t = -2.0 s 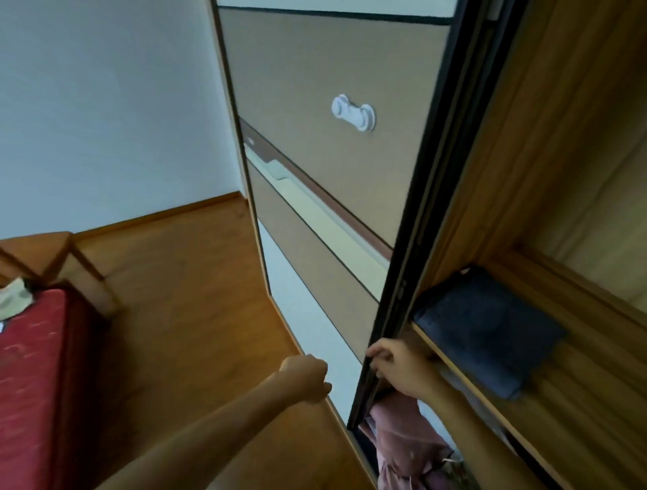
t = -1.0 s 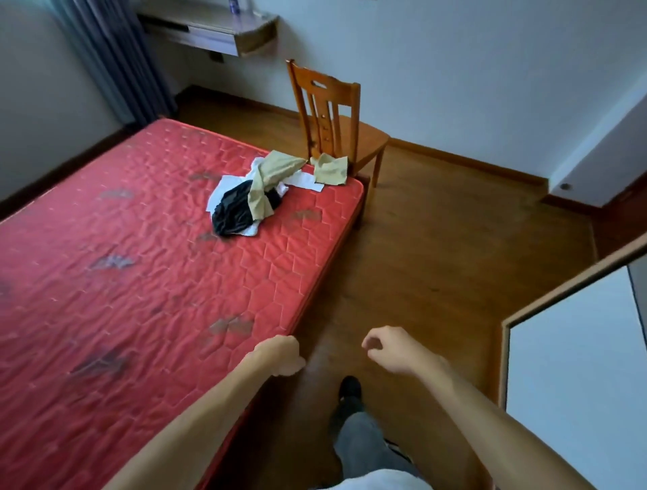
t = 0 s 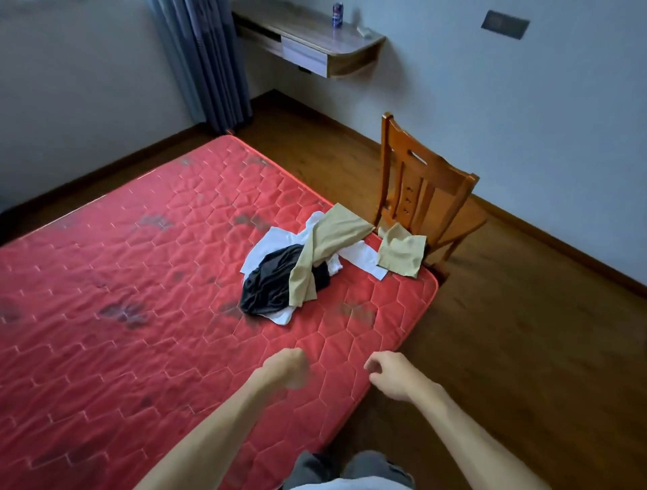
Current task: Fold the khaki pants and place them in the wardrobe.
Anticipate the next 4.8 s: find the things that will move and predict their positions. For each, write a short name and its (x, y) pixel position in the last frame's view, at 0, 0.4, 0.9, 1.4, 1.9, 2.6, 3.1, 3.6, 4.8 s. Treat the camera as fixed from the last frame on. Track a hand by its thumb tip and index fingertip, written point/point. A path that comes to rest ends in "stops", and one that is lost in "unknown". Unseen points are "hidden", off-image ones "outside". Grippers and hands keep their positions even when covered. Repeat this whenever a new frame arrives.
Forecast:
khaki pants: (339, 230) (339, 230) (339, 230) (346, 231) (354, 243) (313, 297) (303, 318) (263, 286) (184, 292)
left hand: (300, 371)/(296, 378) (294, 320)/(293, 323) (308, 281)/(311, 287) (318, 264)/(320, 262) (310, 278)/(321, 272) (314, 265)/(320, 260) (220, 243)/(265, 283) (214, 260)/(217, 239) (8, 191)/(14, 181)
right hand: (376, 374)/(365, 367) (354, 316)/(344, 316) (327, 275)/(325, 277) (320, 257)/(324, 269) (342, 239)/(340, 236) (351, 261)/(338, 286) (281, 295)/(265, 299) (313, 262)/(324, 271) (258, 220)/(279, 228)

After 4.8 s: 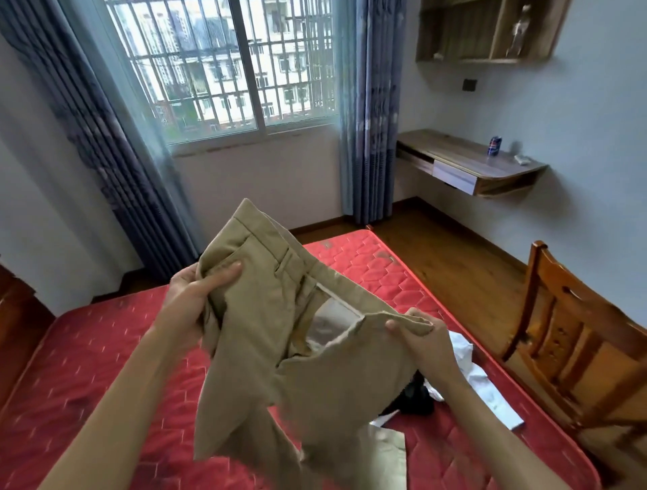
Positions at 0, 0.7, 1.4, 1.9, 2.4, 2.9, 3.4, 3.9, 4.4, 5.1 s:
khaki pants: (298, 364) (360, 365) (366, 366) (352, 349) (266, 312) (210, 239) (191, 249) (160, 196) (175, 235) (272, 464)
left hand: (242, 269)/(245, 261) (332, 301)/(324, 313) (352, 290)/(358, 285) (301, 266)/(308, 251) (216, 198)/(203, 190) (114, 137)/(98, 116) (109, 140)/(95, 139) (16, 45)/(36, 36) (100, 183)/(103, 182) outside
right hand: (381, 326)/(398, 339) (370, 277)/(380, 294) (329, 257)/(335, 271) (384, 235)/(366, 234) (309, 200)/(295, 201) (234, 118)/(216, 121) (202, 124)/(197, 124) (163, 59)/(152, 52) (217, 175)/(207, 176) outside

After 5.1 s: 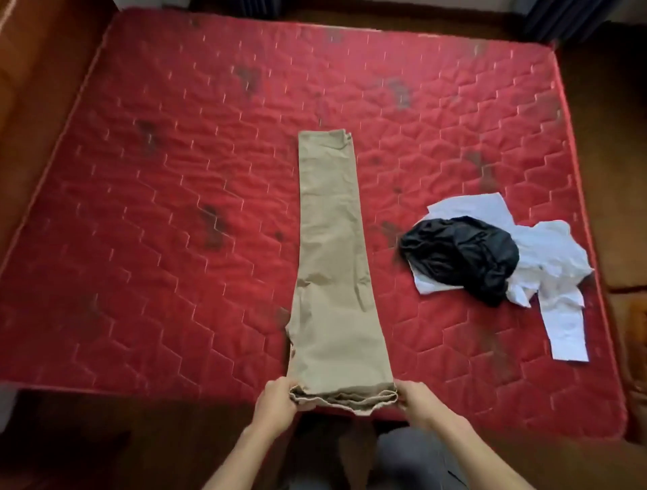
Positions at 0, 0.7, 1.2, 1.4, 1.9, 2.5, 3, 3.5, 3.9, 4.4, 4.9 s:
khaki pants: (334, 283) (332, 263) (332, 276) (332, 277) (333, 286) (335, 288) (339, 287) (334, 264) (331, 258) (345, 264) (345, 294)
left hand: (313, 403)/(309, 403) (314, 303)/(304, 309) (308, 329)/(306, 337) (299, 322)/(300, 332) (302, 361)/(291, 371) (305, 362)/(293, 365) (307, 346)/(303, 331) (304, 281)/(295, 281) (314, 283)/(294, 279) (328, 281)/(310, 282) (326, 338)/(320, 329)
right hand: (383, 405)/(380, 402) (365, 303)/(363, 307) (357, 355)/(362, 334) (359, 345)/(364, 329) (367, 344)/(372, 357) (373, 346)/(377, 368) (377, 335)/(376, 328) (358, 265)/(366, 275) (356, 278)/(356, 284) (379, 286)/(376, 295) (386, 307)/(388, 319)

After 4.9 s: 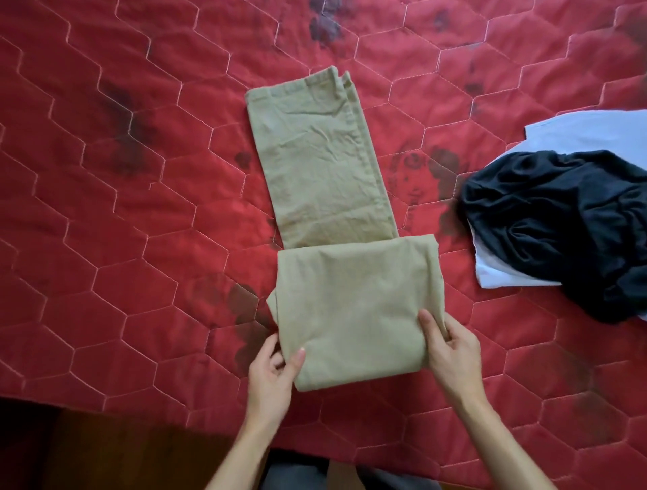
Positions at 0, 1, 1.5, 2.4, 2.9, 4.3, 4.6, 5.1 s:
khaki pants: (349, 278) (329, 286) (335, 218) (336, 248) (342, 267) (344, 329) outside hidden
left hand: (305, 353)/(298, 335) (248, 327)/(264, 303) (297, 229)/(276, 232) (297, 240)/(276, 242) (302, 275)/(297, 277) (295, 301)/(302, 305) (301, 336)/(238, 284) unknown
right hand: (421, 313)/(421, 335) (426, 336)/(409, 326) (372, 224)/(386, 215) (382, 235)/(391, 236) (394, 243)/(400, 271) (378, 334)/(371, 326) (427, 480)/(395, 423) unknown

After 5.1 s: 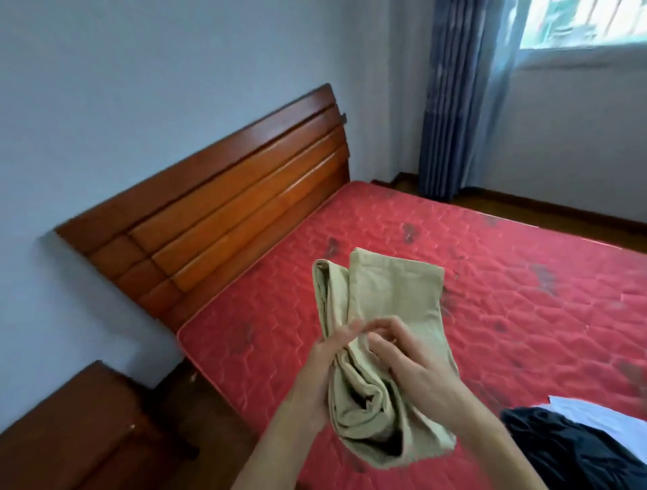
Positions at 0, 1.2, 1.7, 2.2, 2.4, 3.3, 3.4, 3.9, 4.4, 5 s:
khaki pants: (382, 354) outside outside hidden hidden hidden hidden hidden hidden hidden
left hand: (364, 321)/(384, 328) outside unknown
right hand: (368, 337)/(359, 332) outside outside unknown

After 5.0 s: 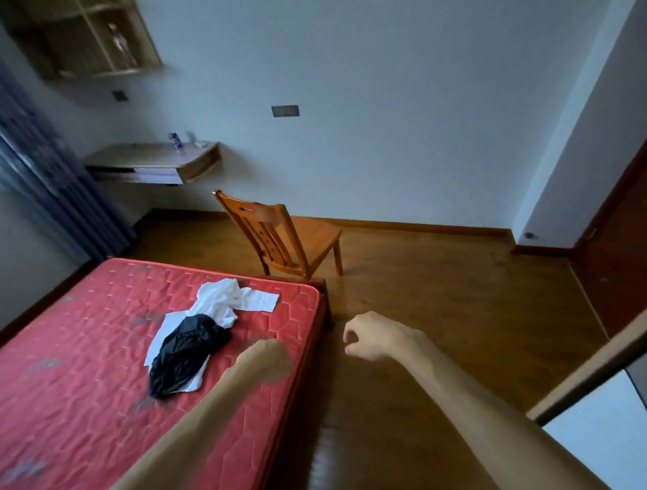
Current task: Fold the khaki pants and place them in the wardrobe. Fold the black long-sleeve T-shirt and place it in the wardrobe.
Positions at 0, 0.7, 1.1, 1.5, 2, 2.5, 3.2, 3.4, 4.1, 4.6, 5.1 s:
black long-sleeve T-shirt: (187, 352) (187, 352) (187, 352) (187, 352) (187, 352) (173, 328) (159, 291) (151, 289) (131, 277) (57, 323) outside
left hand: (283, 358)/(281, 363) (227, 269)/(225, 276) (179, 279)/(176, 285) (169, 325)/(173, 328) (209, 341)/(211, 344) (192, 313)/(177, 320) (119, 265)/(105, 259) (115, 236)/(106, 230) (50, 276)/(41, 272) outside outside
right hand: (348, 346)/(345, 339) (258, 247)/(259, 248) (213, 253)/(213, 257) (208, 297)/(208, 304) (209, 333)/(206, 336) (173, 304)/(171, 309) (167, 214)/(148, 207) (134, 230)/(117, 218) (119, 181)/(95, 177) (59, 203)/(65, 208) outside

